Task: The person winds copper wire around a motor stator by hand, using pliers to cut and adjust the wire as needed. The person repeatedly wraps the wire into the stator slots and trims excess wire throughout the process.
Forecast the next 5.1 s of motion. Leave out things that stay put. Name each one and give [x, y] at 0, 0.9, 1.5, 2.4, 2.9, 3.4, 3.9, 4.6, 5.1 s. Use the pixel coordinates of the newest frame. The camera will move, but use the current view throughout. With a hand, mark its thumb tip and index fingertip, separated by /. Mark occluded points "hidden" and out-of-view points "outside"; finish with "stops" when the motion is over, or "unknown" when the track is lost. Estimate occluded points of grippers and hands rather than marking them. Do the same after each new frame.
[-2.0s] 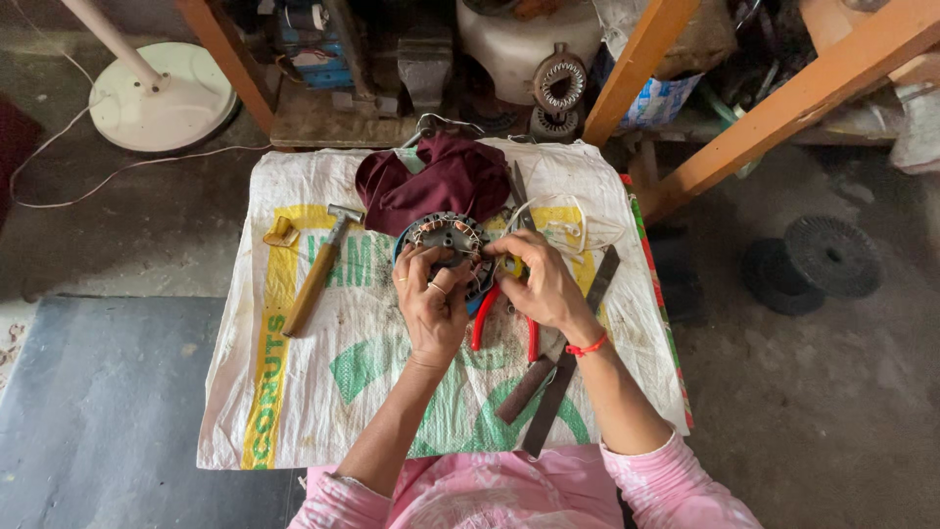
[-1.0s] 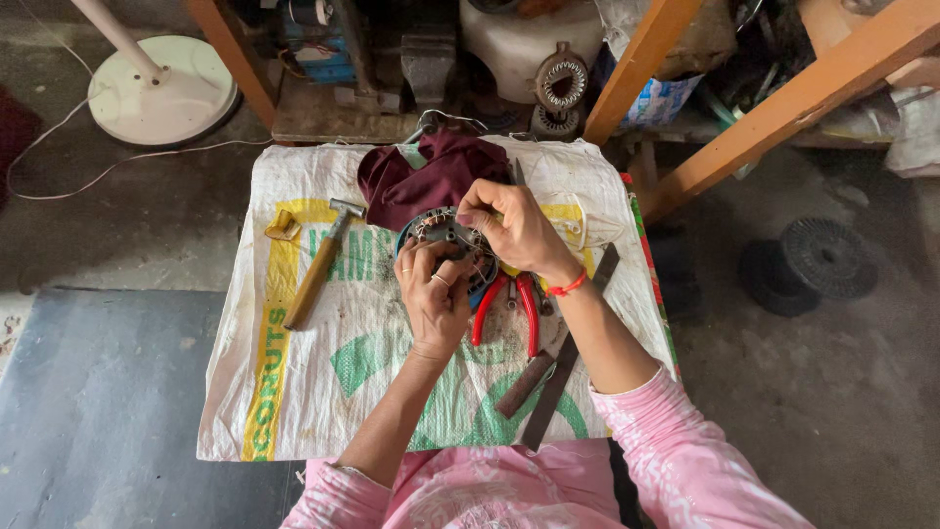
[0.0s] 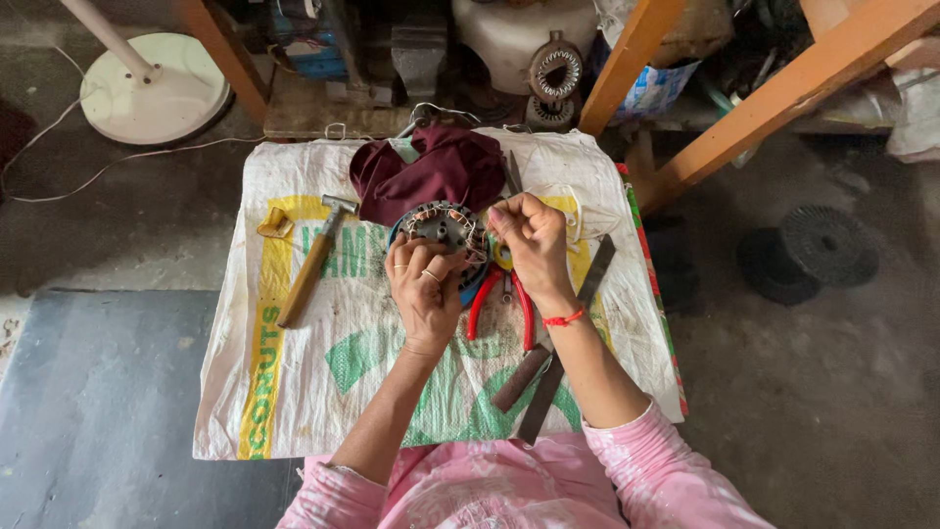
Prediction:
thin white binding thread: [482, 244] [475, 240] [489, 249] [493, 277] [487, 258] [488, 259] [488, 261] [463, 265] [456, 256]
left hand: [458, 264]/[462, 258] [456, 262]/[460, 256] [457, 263]/[461, 254] [454, 263]/[461, 255] [458, 265]/[462, 257] [458, 268]/[458, 247] [399, 264]/[410, 261] [392, 216]/[397, 227] [453, 275]/[453, 255]
right hand: [493, 211]/[494, 221] [480, 202]/[483, 208] [504, 242]/[504, 241] [512, 298]/[519, 299] [510, 226]/[514, 236] [510, 216]/[516, 225] [502, 225]/[509, 231] [487, 238]/[493, 248] [469, 236]/[477, 247]

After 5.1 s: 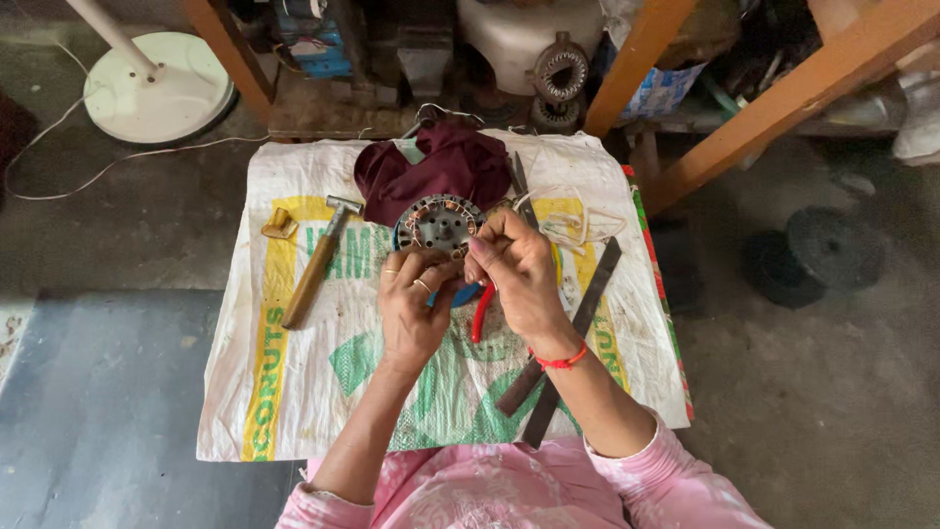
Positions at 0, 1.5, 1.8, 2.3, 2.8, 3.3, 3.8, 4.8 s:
thin white binding thread: [461, 260] [474, 281] [465, 257] [467, 260] [469, 262] [478, 250] [490, 253] [467, 314]
right hand: [475, 241]/[482, 252] [487, 284]/[494, 297] [466, 257]/[474, 271] [493, 295]/[486, 280] [466, 253]/[467, 247] [461, 256]/[465, 244] [515, 203]/[514, 211] [464, 320]/[480, 294]

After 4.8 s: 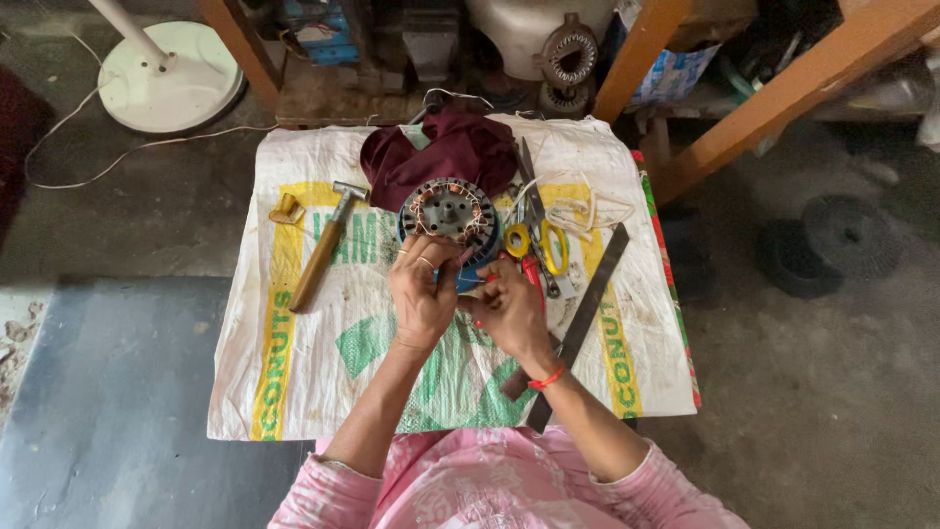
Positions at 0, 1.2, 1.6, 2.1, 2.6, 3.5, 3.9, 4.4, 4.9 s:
thin white binding thread: [467, 295] [488, 275] [502, 263] [489, 264] [484, 275] [474, 274] [469, 273] [469, 270] [469, 264]
right hand: [464, 301]/[480, 275] [506, 305]/[492, 297] [551, 282]/[542, 278] [528, 232]/[535, 240] [501, 257]/[509, 238] [498, 260]/[501, 262] [488, 257]/[493, 261] [487, 264]/[477, 244] [495, 277]/[479, 256]

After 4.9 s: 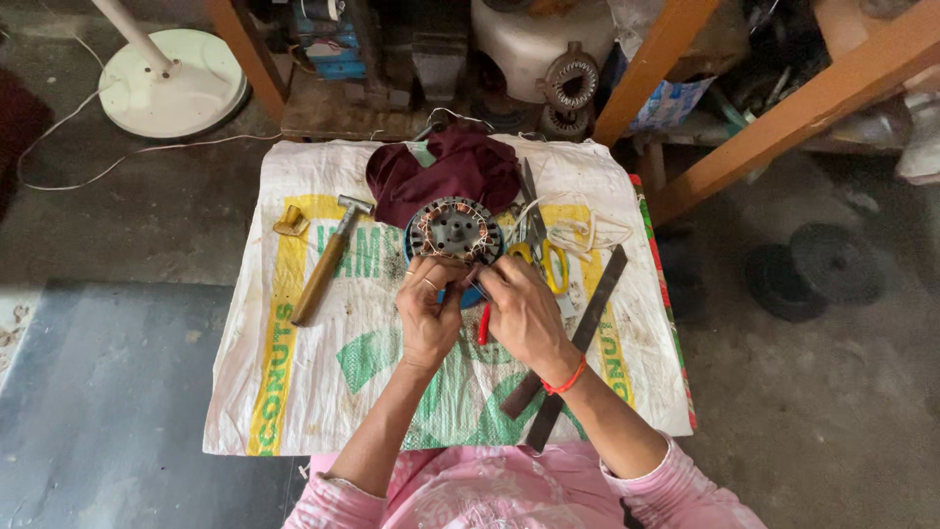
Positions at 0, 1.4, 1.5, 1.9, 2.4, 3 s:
right hand: [500, 297]/[485, 275] [492, 276]/[490, 274] [491, 275]/[489, 272] [481, 265]/[482, 259] [463, 246]/[474, 238] [454, 232]/[456, 221]

